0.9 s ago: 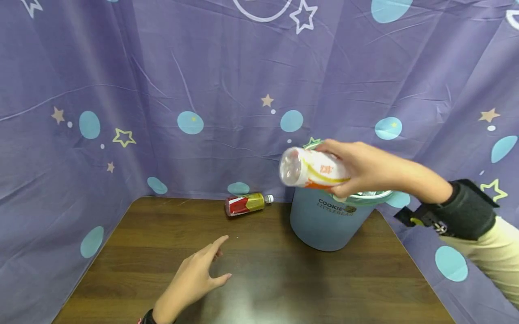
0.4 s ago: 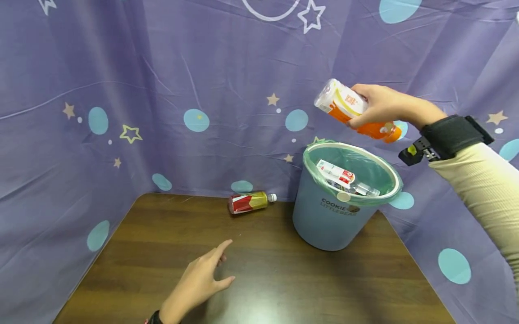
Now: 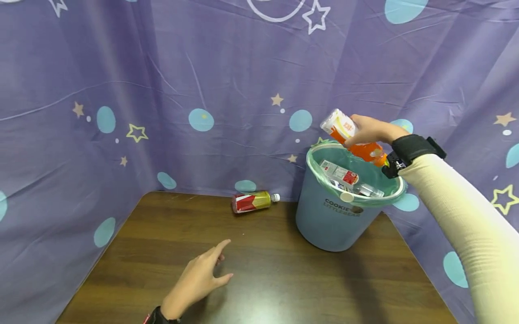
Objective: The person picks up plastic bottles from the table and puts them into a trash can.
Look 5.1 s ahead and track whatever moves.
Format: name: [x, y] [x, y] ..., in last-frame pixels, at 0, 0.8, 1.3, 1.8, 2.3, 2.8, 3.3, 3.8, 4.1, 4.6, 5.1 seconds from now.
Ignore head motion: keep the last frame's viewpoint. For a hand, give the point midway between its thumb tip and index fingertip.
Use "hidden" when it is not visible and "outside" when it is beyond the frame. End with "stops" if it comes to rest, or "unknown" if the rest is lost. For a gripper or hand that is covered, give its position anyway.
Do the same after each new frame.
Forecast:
red and gold plastic bottle: [254, 202] [254, 202] [254, 202] [254, 202] [254, 202] [254, 202] [257, 201] [258, 204] [258, 205] [260, 206] [276, 224]

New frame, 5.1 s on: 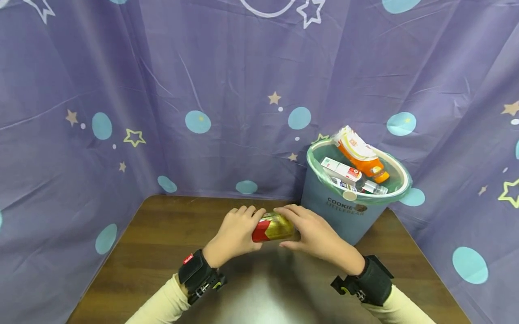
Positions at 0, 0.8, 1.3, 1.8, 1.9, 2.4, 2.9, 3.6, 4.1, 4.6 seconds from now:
red and gold plastic bottle: [276, 227] [295, 235] [334, 149] [344, 143] [345, 148] [345, 167] stops
left hand: [267, 228] [265, 242] [249, 254] [238, 259] [237, 261] [238, 265] [242, 267] [243, 271] [238, 267] [231, 251]
right hand: [282, 230] [297, 236] [334, 156] [345, 144] [346, 150] [348, 169] [348, 170] [346, 172] [342, 164] [345, 150]

